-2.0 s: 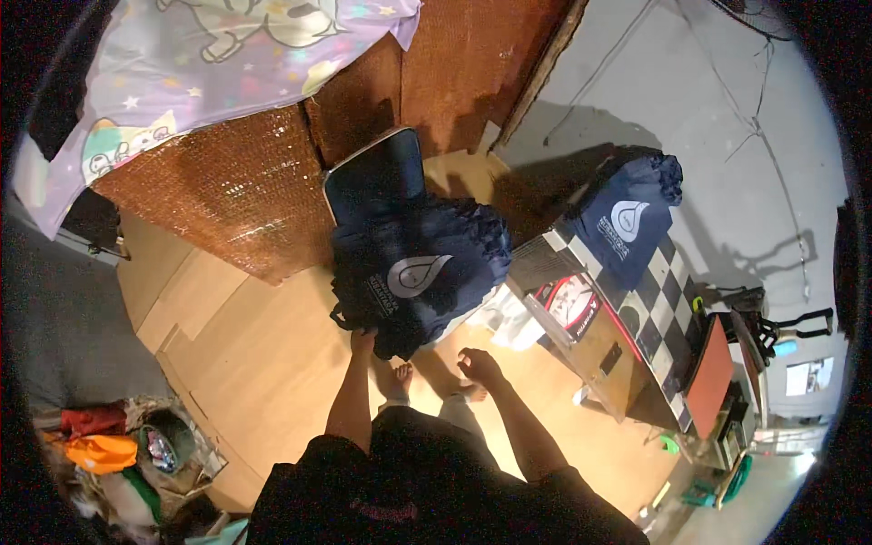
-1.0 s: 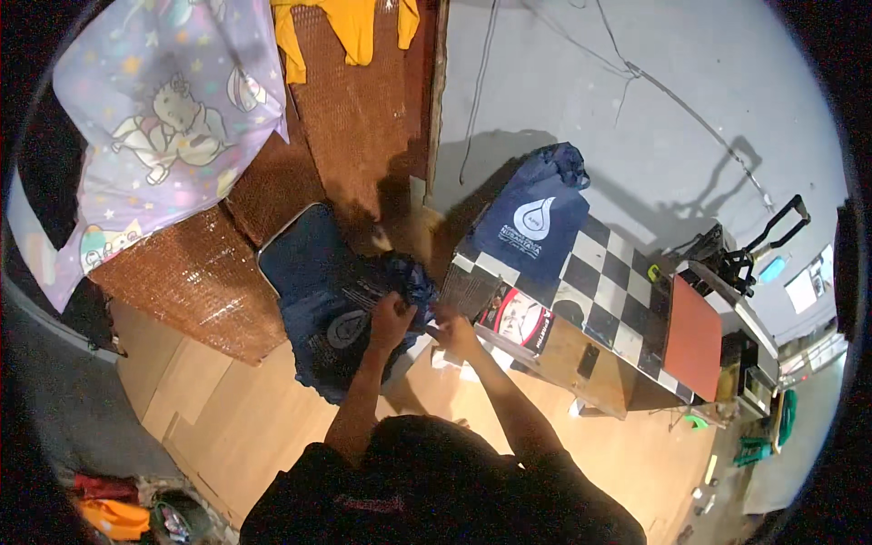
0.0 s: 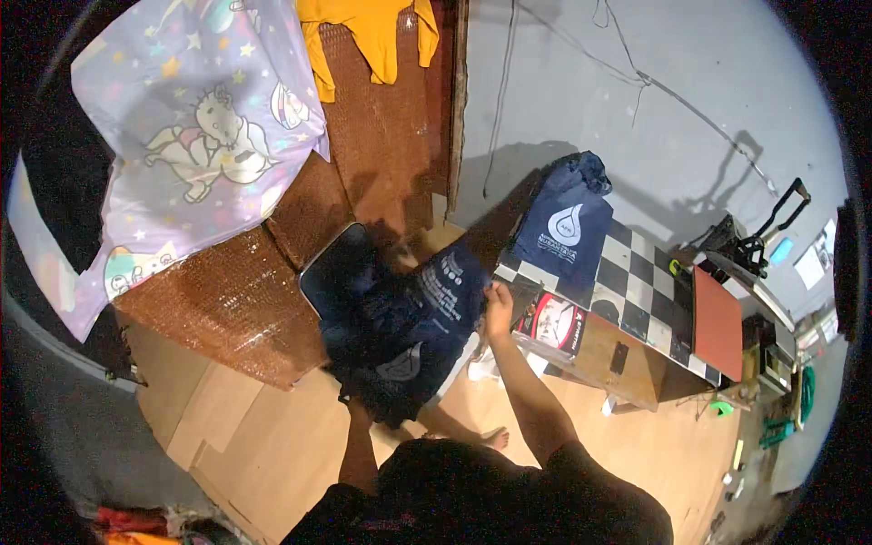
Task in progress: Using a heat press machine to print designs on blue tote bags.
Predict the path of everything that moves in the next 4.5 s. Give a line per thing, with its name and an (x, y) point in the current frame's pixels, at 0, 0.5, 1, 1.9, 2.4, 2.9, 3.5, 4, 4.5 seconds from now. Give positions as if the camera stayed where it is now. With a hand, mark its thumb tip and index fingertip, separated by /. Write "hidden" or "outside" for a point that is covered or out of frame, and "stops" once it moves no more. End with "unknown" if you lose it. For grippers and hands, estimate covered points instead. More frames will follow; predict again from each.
navy tote bag with white logo: (439, 296) (458, 287) (526, 290) (590, 342) (658, 426) (688, 401) (705, 350) (708, 336) (711, 332)
left hand: (361, 387)/(360, 383) (373, 369)/(366, 361) (354, 325)/(332, 315) (569, 331)/(573, 325) (659, 411)/(663, 412) (687, 367)/(687, 370) (692, 330)/(685, 312) (688, 336)/(680, 317) (690, 335)/(688, 325)
right hand: (487, 288)/(483, 286) (510, 267)/(510, 265) (551, 273)/(560, 265) (634, 345)/(629, 345) (645, 416)/(655, 403) (693, 434)/(691, 435) (730, 363)/(731, 364) (726, 352)/(728, 350) (724, 352)/(729, 348)

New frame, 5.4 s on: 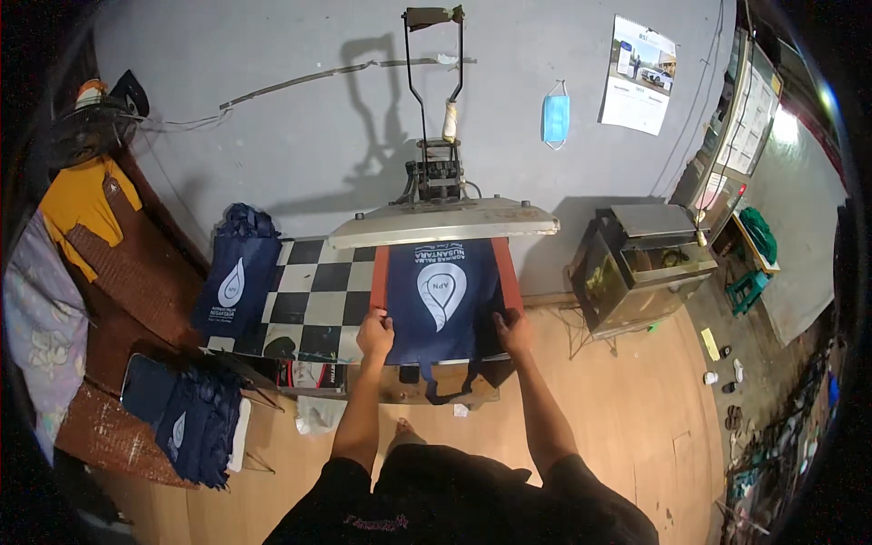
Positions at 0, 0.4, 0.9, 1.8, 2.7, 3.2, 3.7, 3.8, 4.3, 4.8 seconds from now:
navy tote bag with white logo: (441, 301) (443, 302) (443, 302) (443, 299) (443, 299) (442, 299) (442, 299) (440, 300) (438, 365) (438, 365)
left hand: (389, 318)/(383, 315) (387, 318)/(382, 316) (388, 319)/(383, 315) (387, 318)/(383, 314) (385, 318)/(382, 315) (423, 327)/(406, 306) (413, 325)/(399, 304) (397, 317)/(390, 306) (426, 185)/(420, 171) (438, 108)/(427, 72)
right hand: (497, 314)/(504, 313) (501, 315)/(505, 317) (500, 318)/(505, 320) (501, 320)/(508, 319) (502, 317)/(512, 311) (462, 336)/(476, 311) (471, 329)/(484, 310) (490, 319)/(498, 305) (480, 121)/(481, 115) (444, 16)/(437, 3)

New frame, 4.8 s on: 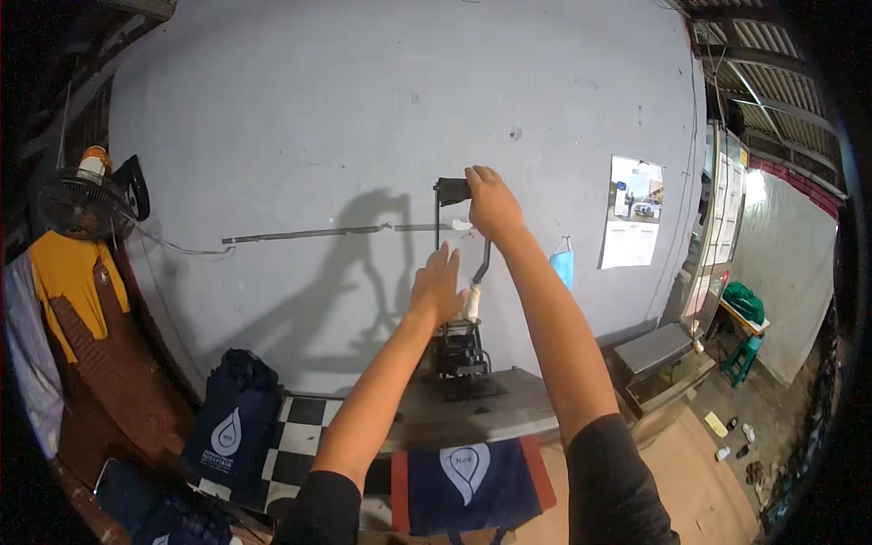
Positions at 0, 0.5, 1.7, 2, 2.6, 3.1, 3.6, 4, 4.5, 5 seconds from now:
heat press upper platen with lever handle: (466, 387) (471, 400) (460, 432) (462, 442) stops
left hand: (465, 291)/(454, 250) (465, 301)/(462, 282) (432, 481)/(389, 453) (435, 489)/(391, 465) (436, 497)/(395, 472) (467, 435)/(453, 442) (456, 442)/(448, 442) (437, 443)/(437, 446) (399, 478)/(387, 498) (400, 479)/(389, 492)
right hand: (476, 191)/(469, 174) (458, 212)/(459, 188) (483, 416)/(481, 403) (482, 451)/(485, 439) (480, 497)/(478, 489) stops

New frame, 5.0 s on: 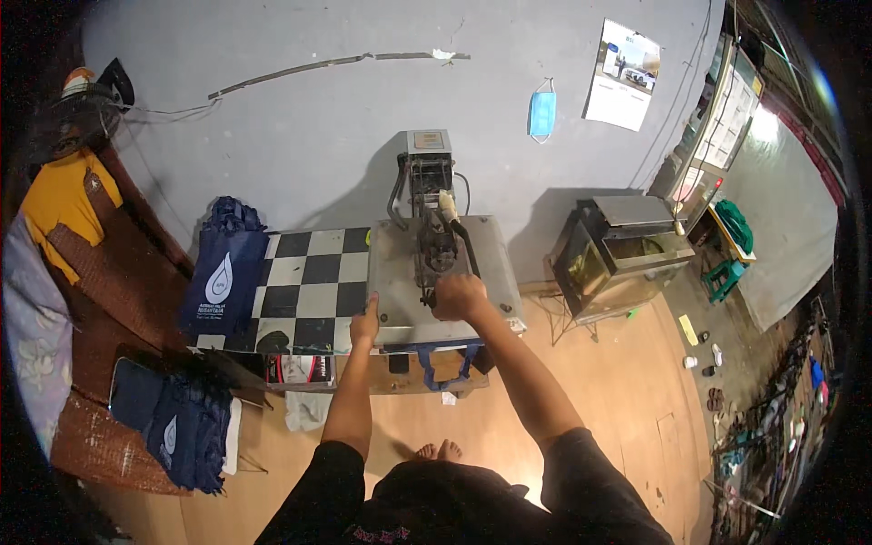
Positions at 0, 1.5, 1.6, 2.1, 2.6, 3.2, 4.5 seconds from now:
left hand: (376, 296)/(368, 315) (424, 260)/(418, 260) (425, 259)/(418, 257) (431, 260)/(423, 256) (430, 257)/(422, 258) (431, 257)/(423, 257) (382, 287)/(368, 300)
right hand: (444, 306)/(447, 300) (460, 261)/(475, 237) (459, 270)/(476, 250) (463, 269)/(481, 263) (463, 270)/(480, 261) (464, 266)/(479, 256) (452, 305)/(455, 301)

